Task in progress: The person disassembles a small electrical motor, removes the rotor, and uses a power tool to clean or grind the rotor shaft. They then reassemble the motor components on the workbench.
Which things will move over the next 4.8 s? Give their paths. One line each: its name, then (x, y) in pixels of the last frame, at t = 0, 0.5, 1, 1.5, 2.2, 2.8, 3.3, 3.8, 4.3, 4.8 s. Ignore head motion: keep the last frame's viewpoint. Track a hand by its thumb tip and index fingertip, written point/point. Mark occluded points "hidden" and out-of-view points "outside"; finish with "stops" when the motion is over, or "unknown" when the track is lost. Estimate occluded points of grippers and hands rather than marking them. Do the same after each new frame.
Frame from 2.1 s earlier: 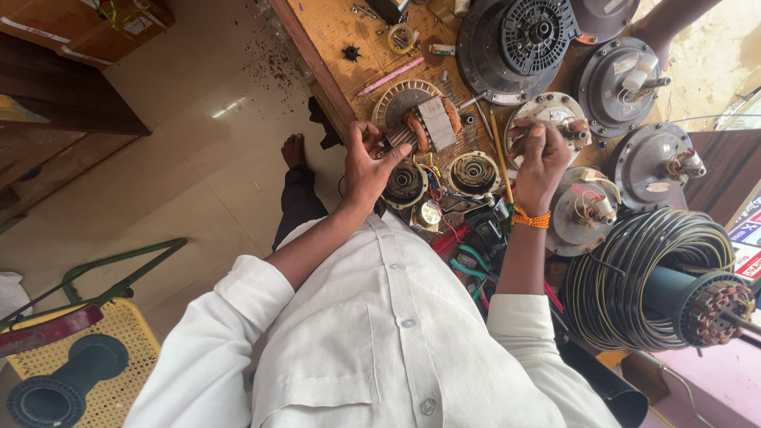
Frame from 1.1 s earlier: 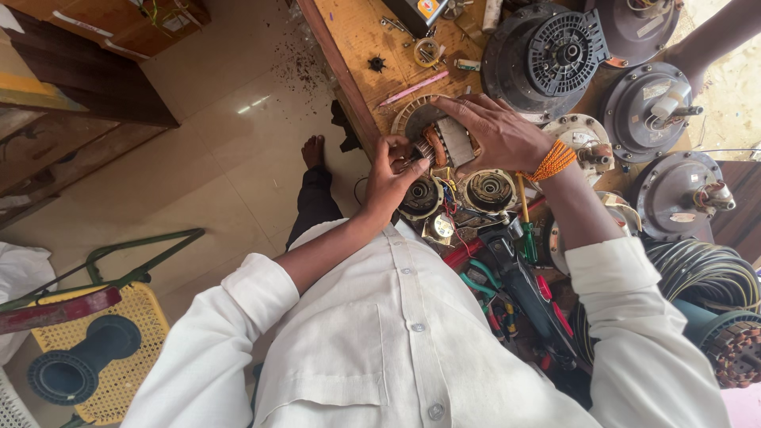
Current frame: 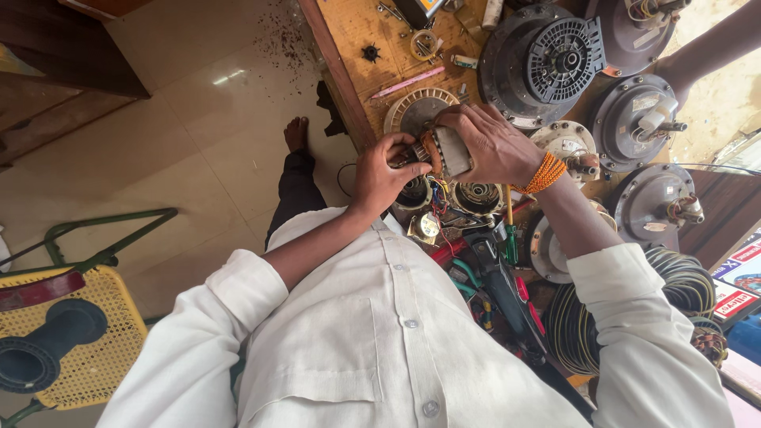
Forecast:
motor stator with copper windings and rotor shaft: (447, 151) (447, 147) (442, 144) (445, 145) (443, 144) (474, 160) (506, 174) (506, 172) (513, 180) (486, 170)
round metal motor end cap: (411, 191) (411, 191) (411, 191) (411, 191) (411, 191) (419, 186) (443, 178) (436, 170) (436, 176) (427, 169)
small round brass-coloured motor with wires: (426, 226) (426, 226) (426, 226) (426, 226) (426, 226) (423, 230) (429, 228) (435, 227) stops
left hand: (430, 169)/(412, 140) (413, 162)/(406, 144) (409, 155)/(406, 149) (417, 153)/(416, 147) (371, 142)/(373, 138) (410, 221)/(410, 157) (431, 193)/(433, 144) (445, 204)/(432, 134) (425, 195)/(426, 137) (420, 185)/(416, 122)
right hand: (454, 181)/(444, 120) (448, 186)/(451, 118) (447, 177)/(443, 112) (449, 182)/(449, 112) (441, 183)/(452, 111) (465, 193)/(500, 130) (489, 197)/(531, 151) (478, 198)/(524, 145) (477, 213)/(505, 149) (461, 209)/(483, 141)

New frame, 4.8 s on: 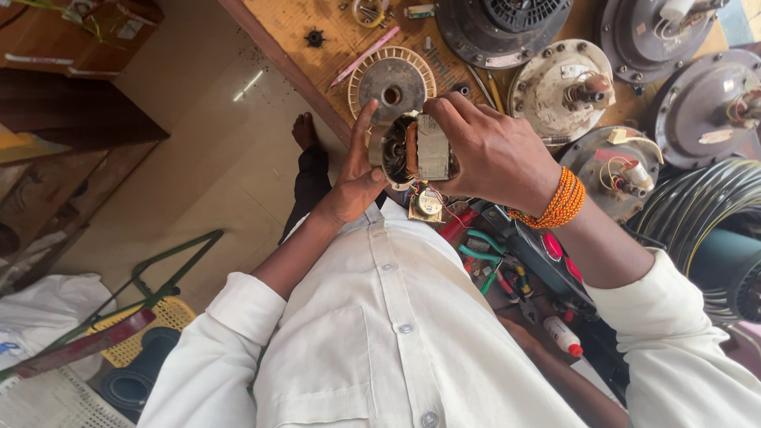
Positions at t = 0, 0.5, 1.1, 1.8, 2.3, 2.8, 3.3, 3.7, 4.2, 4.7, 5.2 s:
motor stator with copper windings and rotor shaft: (428, 147) (409, 145) (408, 143) (397, 152) (392, 146) (373, 99) (329, 65) (392, 73) (423, 88) (390, 95) (383, 95)
round metal motor end cap: (394, 150) (387, 148) (384, 141) (391, 150) (386, 144) (362, 104) (305, 65) hidden hidden hidden hidden
left hand: (382, 174)/(373, 101) (378, 169)/(379, 101) (391, 174)/(393, 98) (390, 152)/(408, 111) (384, 145)/(412, 107) (378, 110)/(384, 82) (324, 87)/(336, 40) (383, 145)/(395, 42) (382, 120)/(413, 40) (376, 75)/(383, 55) (380, 89)/(392, 59)
right hand: (432, 188)/(434, 107) (422, 178)/(426, 105) (420, 179)/(426, 98) (419, 186)/(405, 106) (413, 187)/(409, 104) (411, 139)/(397, 58) (326, 146)/(365, 55) (475, 215)/(476, 202) outside/(714, 424) (437, 105)/(435, 89) (455, 105)/(431, 92)

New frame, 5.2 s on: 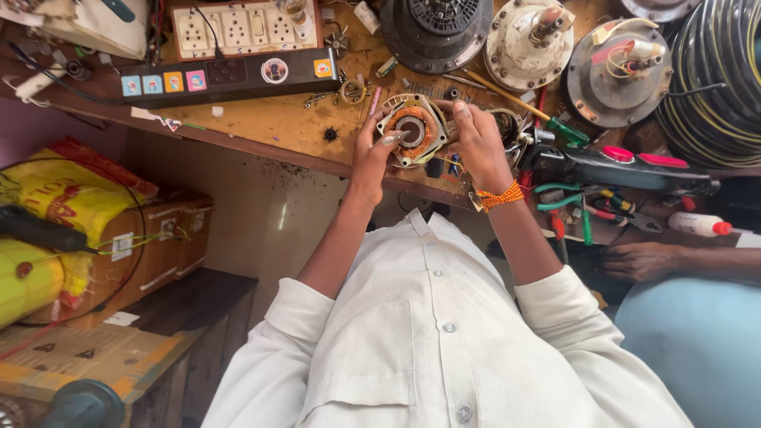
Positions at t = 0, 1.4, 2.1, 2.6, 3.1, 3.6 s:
motor stator with copper windings and rotor shaft: (411, 130) (425, 123) (422, 124) (420, 125) (395, 132) (383, 129)
small round brass-coloured motor with wires: (477, 199) (477, 199) (492, 192) (483, 193) stops
left hand: (401, 133)/(394, 110) (395, 136)/(381, 121) (394, 143)/(377, 125) (396, 134)/(376, 120) (408, 130)/(383, 115) (415, 126)/(388, 113)
right hand: (459, 106)/(436, 110) (469, 131)/(452, 127) (504, 148)/(489, 143) (464, 136)/(453, 117) (413, 128)/(414, 118) (409, 125)/(416, 118)

